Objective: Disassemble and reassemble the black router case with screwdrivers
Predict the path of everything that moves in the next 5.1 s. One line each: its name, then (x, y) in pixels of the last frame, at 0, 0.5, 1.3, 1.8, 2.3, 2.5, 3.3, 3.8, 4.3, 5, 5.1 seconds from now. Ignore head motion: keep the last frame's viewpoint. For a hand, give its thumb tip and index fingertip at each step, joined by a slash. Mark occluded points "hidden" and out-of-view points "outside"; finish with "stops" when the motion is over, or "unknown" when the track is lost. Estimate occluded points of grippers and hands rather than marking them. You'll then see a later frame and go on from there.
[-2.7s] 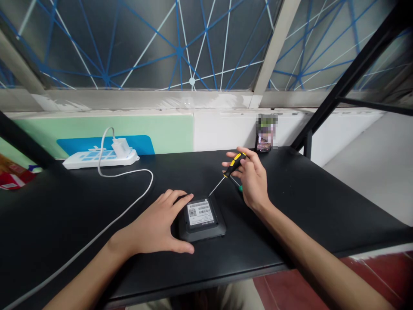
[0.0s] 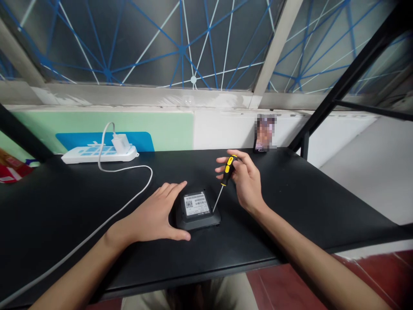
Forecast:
yellow and black screwdriver: (226, 177) (224, 178) (225, 177) (225, 178) (225, 178) (225, 178) (224, 177) (226, 174) (208, 185) stops
right hand: (234, 159)/(228, 153) (226, 159)/(226, 154) (231, 158)/(228, 153) (228, 158)/(227, 153) (232, 156)/(227, 154) (228, 158)/(227, 153) (225, 160)/(225, 151) (229, 157)/(231, 146) (215, 175)/(221, 163) (218, 173)/(216, 162) (219, 173)/(214, 161)

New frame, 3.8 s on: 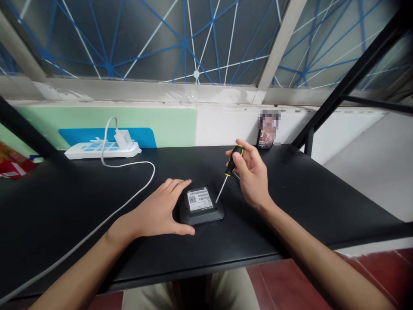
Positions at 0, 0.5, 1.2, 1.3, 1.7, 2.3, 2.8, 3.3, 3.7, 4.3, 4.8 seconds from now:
yellow and black screwdriver: (229, 170) (210, 180) stops
right hand: (233, 153)/(234, 141) (218, 171)/(225, 158) (222, 168)/(219, 157) (223, 168)/(218, 157) (218, 169)/(219, 155) (221, 166)/(219, 155) (218, 167)/(217, 155) (221, 166)/(217, 154) (216, 168)/(217, 154) stops

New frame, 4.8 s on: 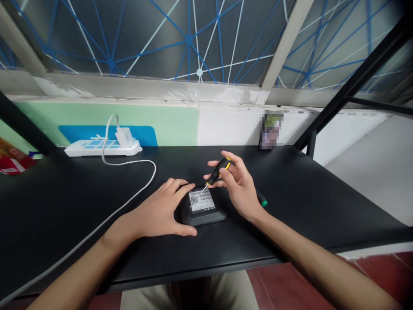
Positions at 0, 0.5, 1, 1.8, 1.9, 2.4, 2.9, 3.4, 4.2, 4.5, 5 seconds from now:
yellow and black screwdriver: (212, 178) (232, 176) (225, 183) (238, 191) stops
green and black screwdriver: (259, 197) hidden hidden (250, 185) (249, 182) (234, 159) (236, 176) (239, 176) (238, 185) (238, 189) (241, 188)
left hand: (197, 233)/(195, 187) (195, 230)/(197, 186) (192, 229)/(195, 185) (193, 226)/(196, 184) (193, 228)/(197, 185) (193, 227)/(197, 184) (188, 224)/(192, 183) stops
right hand: (220, 167)/(221, 153) (227, 158)/(228, 150) (215, 179)/(215, 170) (254, 196)/(256, 190) (252, 188)/(256, 189) (245, 151)/(236, 156) (246, 163)/(243, 151) (249, 165)/(250, 147) (252, 181)/(255, 162) (241, 191)/(252, 168) (246, 188)/(256, 168)

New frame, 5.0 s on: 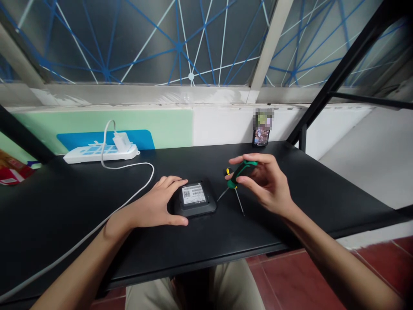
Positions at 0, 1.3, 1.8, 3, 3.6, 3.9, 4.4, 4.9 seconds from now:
yellow and black screwdriver: (235, 187) (235, 187) (235, 187) (235, 187) (235, 187) (235, 187) (235, 187) (232, 178)
green and black screwdriver: (234, 181) (235, 166) (235, 167) (231, 177) (244, 168) (235, 179) (246, 176) hidden
right hand: (239, 181)/(246, 161) (243, 159)/(245, 145) (243, 160)/(247, 147) (241, 173)/(244, 166) (248, 170)/(259, 171) (237, 186)/(243, 184) (245, 183)/(244, 178) (223, 173)/(224, 170)

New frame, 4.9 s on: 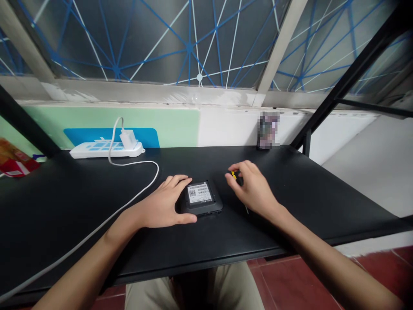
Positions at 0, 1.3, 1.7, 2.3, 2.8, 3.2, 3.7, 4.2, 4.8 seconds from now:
yellow and black screwdriver: (238, 179) (235, 166) stops
right hand: (229, 174)/(229, 172) (197, 165)/(206, 183) (198, 164)/(206, 183) (203, 167)/(210, 182) (202, 166)/(209, 184) (202, 170)/(207, 181) (203, 169)/(208, 183) (203, 171)/(208, 177) (218, 224)/(201, 174)

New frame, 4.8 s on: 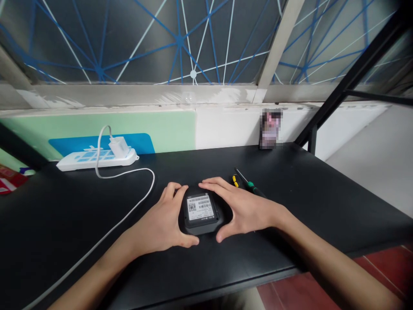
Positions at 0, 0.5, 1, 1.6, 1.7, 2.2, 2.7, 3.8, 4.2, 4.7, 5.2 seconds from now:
black router case with white label: (201, 210) (202, 210) (202, 209) (200, 205) (201, 205) (199, 199) (209, 180) (204, 189) (208, 188) (209, 188) (207, 178)
green circuit board: hidden hidden hidden (203, 230) (203, 230) (203, 230) (202, 215) (164, 228) stops
left hand: (195, 240)/(196, 192) (197, 238)/(196, 189) (195, 240)/(194, 187) (199, 238)/(192, 182) (198, 238)/(191, 183) (195, 228)/(189, 174) (187, 241)/(183, 190) (185, 221)/(186, 178) (209, 212)/(211, 166) (209, 208)/(215, 165) (214, 201)/(214, 148)
right hand: (220, 243)/(199, 185) (218, 239)/(198, 183) (218, 238)/(199, 180) (216, 234)/(201, 177) (216, 234)/(201, 176) (212, 230)/(204, 174) (218, 204)/(215, 158) (214, 213)/(208, 165) (214, 216)/(209, 163) (213, 215)/(215, 154) (211, 216)/(219, 152)

